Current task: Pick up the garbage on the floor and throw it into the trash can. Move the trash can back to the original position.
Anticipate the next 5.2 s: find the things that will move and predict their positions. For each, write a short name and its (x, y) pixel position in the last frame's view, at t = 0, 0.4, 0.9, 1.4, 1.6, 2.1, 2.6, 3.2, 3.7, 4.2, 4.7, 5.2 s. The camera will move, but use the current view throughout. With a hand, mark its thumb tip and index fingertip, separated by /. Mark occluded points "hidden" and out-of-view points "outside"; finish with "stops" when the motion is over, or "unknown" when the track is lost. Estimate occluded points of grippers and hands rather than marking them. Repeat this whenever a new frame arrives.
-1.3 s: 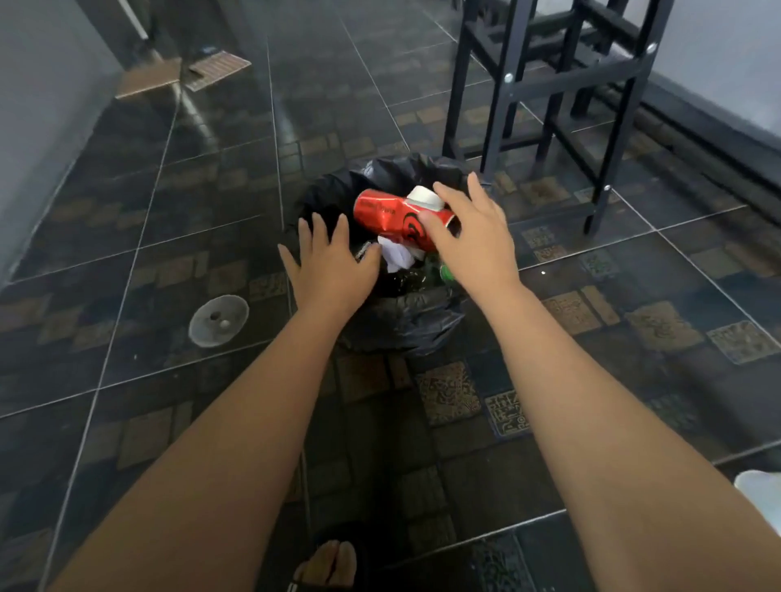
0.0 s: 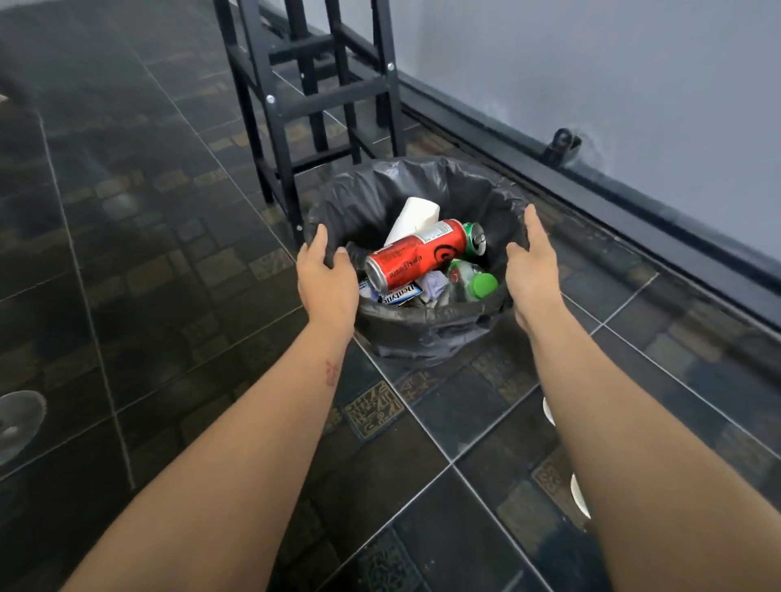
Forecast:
trash can with black liner: (421, 259) (424, 241) (424, 241) (424, 241) (424, 241) (424, 241) (424, 241) (424, 241) (424, 241) (431, 241) (465, 125) hidden
white paper cup: (549, 411) (549, 411) (549, 411) (549, 411) (549, 411) (576, 362) (555, 199) (385, 206) (405, 205) stops
white paper cup: (580, 494) (580, 494) (580, 494) (580, 494) (607, 488) (636, 429) (654, 236) (492, 203) (488, 211) hidden hidden hidden
left hand: (339, 246)/(320, 225) (358, 210)/(340, 196) (466, 280)/(457, 254) (581, 414)/(599, 364) (574, 412)/(618, 381) (580, 376)/(596, 336) (544, 246)/(532, 195) (385, 225)/(384, 186) (378, 198)/(361, 177) (348, 215)/(353, 185) (312, 121)/(325, 68) unknown
right hand: (517, 247)/(533, 208) (520, 222)/(544, 199) (570, 281)/(593, 251) (611, 464)/(665, 431) (609, 496)/(646, 454) (639, 431)/(681, 407) (655, 237)/(716, 221) (482, 225)/(518, 203) (507, 209)/(527, 201) (527, 228)/(545, 193) (640, 133)/(667, 77) unknown

